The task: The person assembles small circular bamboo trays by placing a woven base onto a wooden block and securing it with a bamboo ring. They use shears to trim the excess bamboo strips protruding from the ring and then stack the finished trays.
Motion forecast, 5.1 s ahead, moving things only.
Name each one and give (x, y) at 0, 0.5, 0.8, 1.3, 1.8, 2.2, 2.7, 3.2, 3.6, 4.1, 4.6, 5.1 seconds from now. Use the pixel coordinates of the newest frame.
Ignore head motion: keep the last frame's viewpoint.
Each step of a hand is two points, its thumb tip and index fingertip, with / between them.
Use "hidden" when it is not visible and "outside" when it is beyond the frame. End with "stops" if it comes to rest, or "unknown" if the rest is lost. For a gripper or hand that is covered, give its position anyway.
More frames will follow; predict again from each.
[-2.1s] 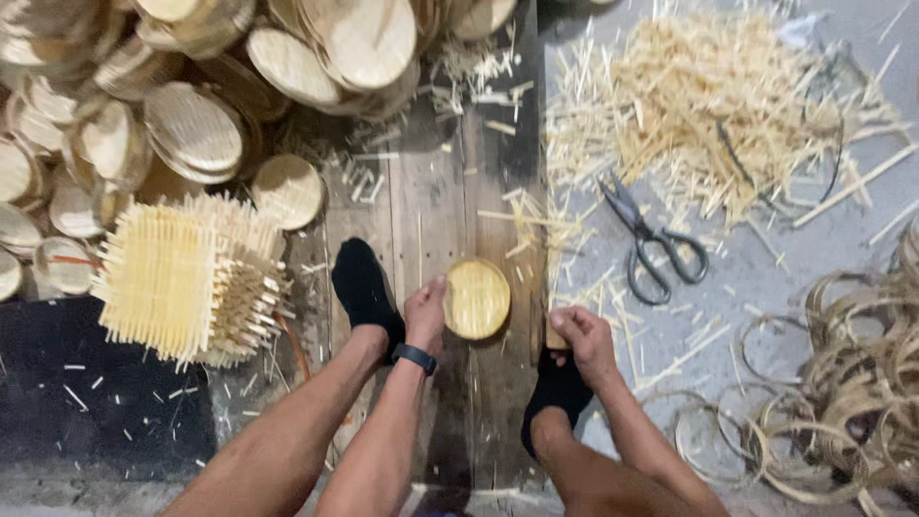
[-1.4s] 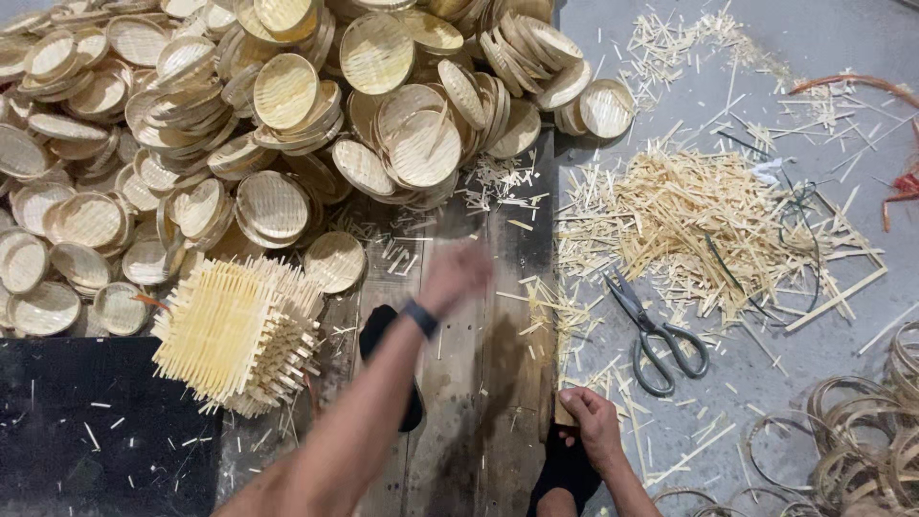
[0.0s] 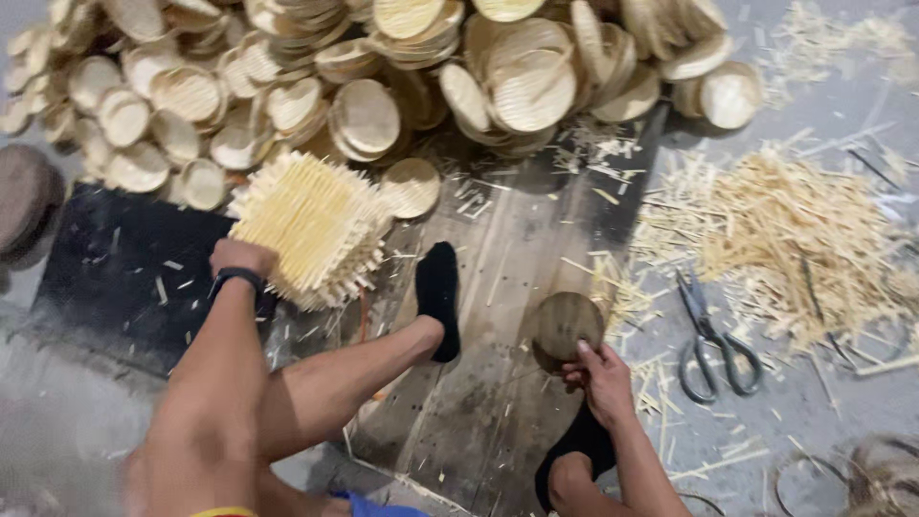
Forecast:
woven bamboo base: (299, 223) (427, 192) (566, 316) (566, 312) stops
thin bamboo ring: hidden hidden hidden hidden (835, 486) (761, 370) (654, 428) (593, 423) (611, 429) (607, 362) (565, 340) (559, 319)
left hand: (262, 254)/(243, 253) (372, 195)/(352, 175) (530, 298)/(523, 280) (531, 313)/(522, 300) (520, 293)/(499, 266) (637, 334)/(640, 315) (623, 354)/(630, 334) (596, 306)/(582, 359) (599, 307)/(595, 357) (590, 290)/(591, 312) (559, 278)/(545, 289) (525, 299)/(523, 291)
right hand: (584, 346)/(577, 346) (599, 334)/(600, 328) (600, 339)/(601, 336) (595, 336)/(595, 328) (779, 475)/(809, 482) (732, 389)/(729, 384) (663, 365)/(667, 362) (604, 374)/(615, 363) (613, 374)/(613, 360) (673, 332)/(642, 342) (613, 296)/(616, 329) (593, 319)/(599, 318)

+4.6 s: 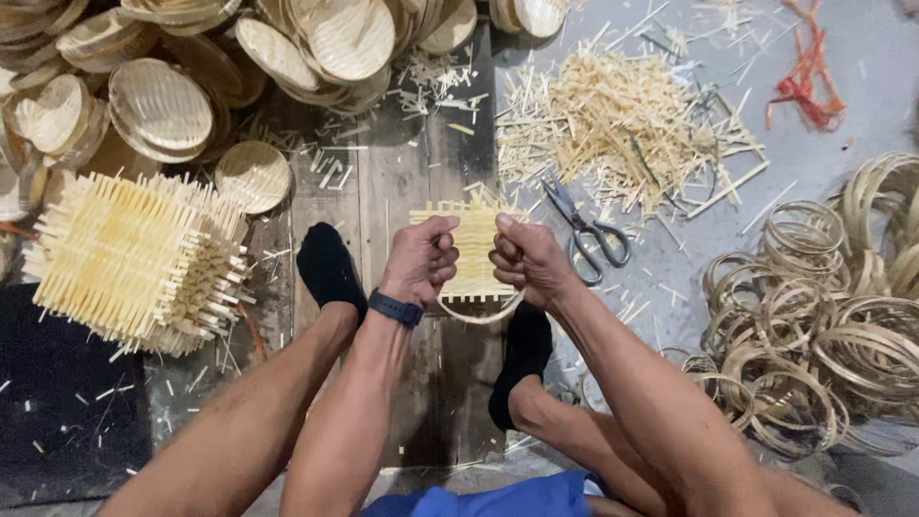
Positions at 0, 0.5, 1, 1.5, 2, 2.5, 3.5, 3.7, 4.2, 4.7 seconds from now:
thin bamboo ring: (477, 276) (461, 260) (461, 255) (458, 261) (456, 265) (466, 257) (462, 259) (459, 250) (471, 262) (465, 249)
metal shears with dark handles: (579, 225) (579, 225) (579, 225) (579, 225) (579, 225) (579, 225) (579, 225) (579, 225) (570, 236) (565, 294)
left hand: (450, 218)/(440, 234) (423, 254)/(418, 247) (424, 256)/(419, 245) (421, 258)/(415, 247) (422, 255)/(415, 251) (471, 234)/(473, 221) (465, 230)/(457, 225) (459, 236)/(456, 214) (461, 287)/(480, 251) (464, 267)/(464, 231)
right hand: (505, 217)/(518, 247) (491, 249)/(496, 246) (495, 246)/(501, 239) (492, 250)/(497, 243) (491, 257)/(495, 251) (464, 292)/(459, 312) (560, 200)/(562, 210) (675, 173)/(681, 175) (581, 277)/(594, 251) (573, 317)/(584, 306)

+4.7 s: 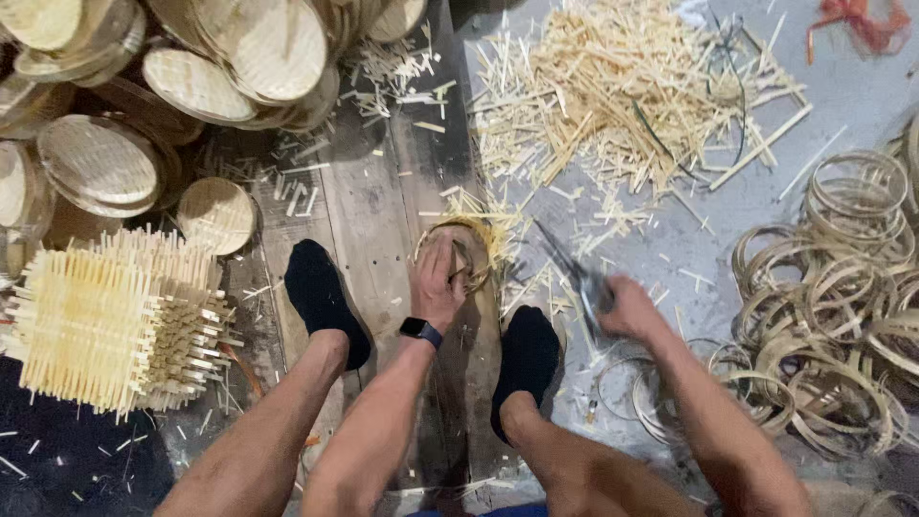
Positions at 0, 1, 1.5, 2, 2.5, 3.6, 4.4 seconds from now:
round wooden block with handle: (455, 253) (463, 265) (462, 265) (456, 267) stops
woven bamboo base: (458, 250) (464, 264) (462, 265) (456, 267) stops
thin bamboo ring: (454, 254) (463, 265) (461, 265) (456, 269) stops
metal shears with dark handles: (582, 281) (545, 261) (541, 255) (535, 256) (527, 254) (512, 249) (560, 232)
left hand: (456, 272)/(448, 236) (470, 287)/(464, 254) (480, 287)/(470, 252) (468, 287)/(460, 248) (477, 285)/(469, 248) (471, 285)/(468, 251) (460, 296)/(466, 263)
right hand: (589, 310)/(603, 295) (572, 271)/(582, 263) (567, 264)/(578, 254) (556, 267)/(574, 251) (549, 270)/(565, 251) (538, 263)/(553, 248) (575, 255)/(595, 248)

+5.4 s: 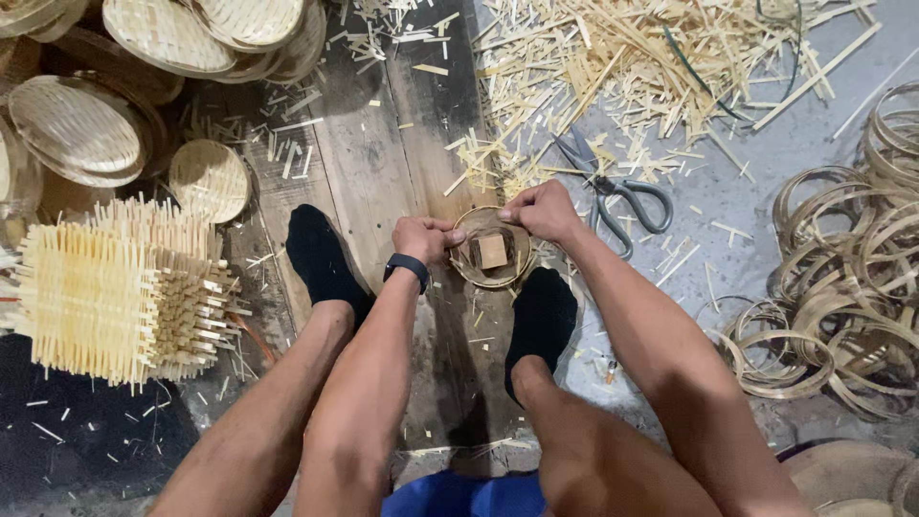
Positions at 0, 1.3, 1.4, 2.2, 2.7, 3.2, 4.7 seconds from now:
round wooden block with handle: (491, 248) (495, 249) (500, 257) (509, 254) (492, 266) (495, 268) (511, 250)
woven bamboo base: (491, 247) (477, 243) (483, 246) (407, 196) (421, 207) (394, 193) (242, 35)
thin bamboo ring: (491, 247) (477, 243) (483, 246) (407, 196) (421, 207) (394, 193) (242, 35)
left hand: (460, 233)/(448, 230) (470, 240)/(474, 221) (458, 230)/(468, 220) (337, 159)/(367, 171) (428, 222)/(370, 188) (418, 232)/(407, 226) (172, 64)/(183, 70)
right hand: (503, 215)/(507, 213) (491, 261)/(509, 260) (513, 253)/(517, 257) (529, 255)/(530, 257) (501, 267)/(506, 264) (498, 277)/(501, 254) (529, 258)/(523, 245)

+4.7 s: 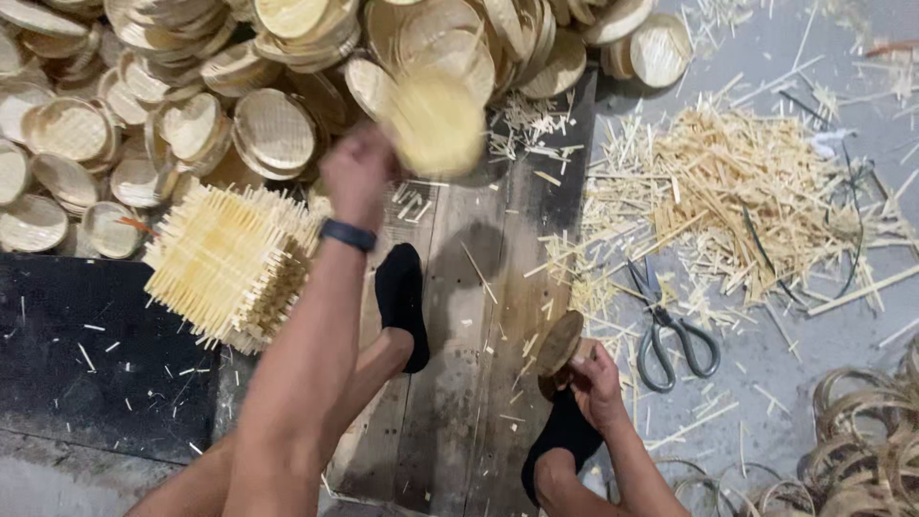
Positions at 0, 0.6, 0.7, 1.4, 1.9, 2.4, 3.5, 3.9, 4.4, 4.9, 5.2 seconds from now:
round wooden block with handle: (561, 345) (537, 330) (527, 321) (525, 309) (526, 308) (530, 309) (542, 311) hidden hidden hidden hidden
woven bamboo base: (432, 124) outside outside outside hidden hidden hidden hidden hidden hidden hidden
thin bamboo ring: (432, 124) outside outside outside hidden hidden hidden hidden hidden hidden hidden
woven bamboo base: (215, 261) (215, 261) (215, 261) (218, 239) (217, 256) (228, 258) (452, 251) (518, 311) (520, 312) (523, 304) (523, 304)
left hand: (385, 128)/(383, 132) (522, 322)/(520, 319) (509, 310)/(499, 293) (243, 268)/(230, 258) (262, 283)/(254, 275) (230, 300)/(209, 300) (392, 266)/(386, 256) (481, 311)/(472, 286) (484, 313)/(474, 297) (449, 289)/(417, 266) (436, 280)/(403, 258)
right hand: (577, 357)/(573, 345) (576, 332)/(551, 324) (558, 326)/(546, 321) (552, 329)/(543, 338) (552, 329)/(542, 341) (555, 333)/(545, 342) (579, 317)/(567, 310) (549, 328)/(553, 326) (552, 330)/(553, 321) (692, 482)/(741, 477) (666, 506)/(713, 508)

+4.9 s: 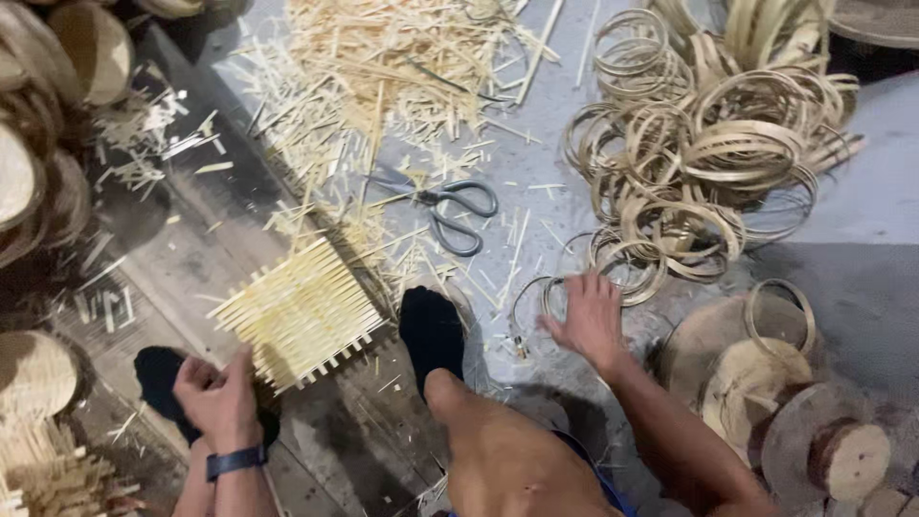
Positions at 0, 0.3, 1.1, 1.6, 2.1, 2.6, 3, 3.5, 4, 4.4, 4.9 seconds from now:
thin bamboo ring: hidden hidden hidden (588, 296) (551, 179) (452, 197) (384, 260) (388, 393) (380, 415) (291, 361) (290, 353)
small bunch of bamboo rings: (563, 307) (571, 310) (544, 163) (542, 173) (542, 173) (542, 173) (549, 174) (536, 209) stops
left hand: (243, 350)/(196, 356) (220, 355)/(171, 365) (203, 365)/(158, 372) (204, 365)/(163, 369) (192, 358)/(147, 363) (439, 242)/(432, 224) (327, 253)/(353, 240) (288, 289)/(350, 313) (243, 323)/(310, 362) (190, 347)/(228, 349) (204, 325)/(217, 341)
right hand: (542, 311)/(566, 277) (546, 339)/(575, 308) (520, 199)/(536, 179) (562, 313)/(578, 303) (551, 208)/(551, 206) (473, 236)/(471, 228) (527, 216)/(535, 194) (345, 358)/(330, 348) (312, 384)/(296, 370) (268, 293)/(297, 311) (272, 279)/(307, 304)

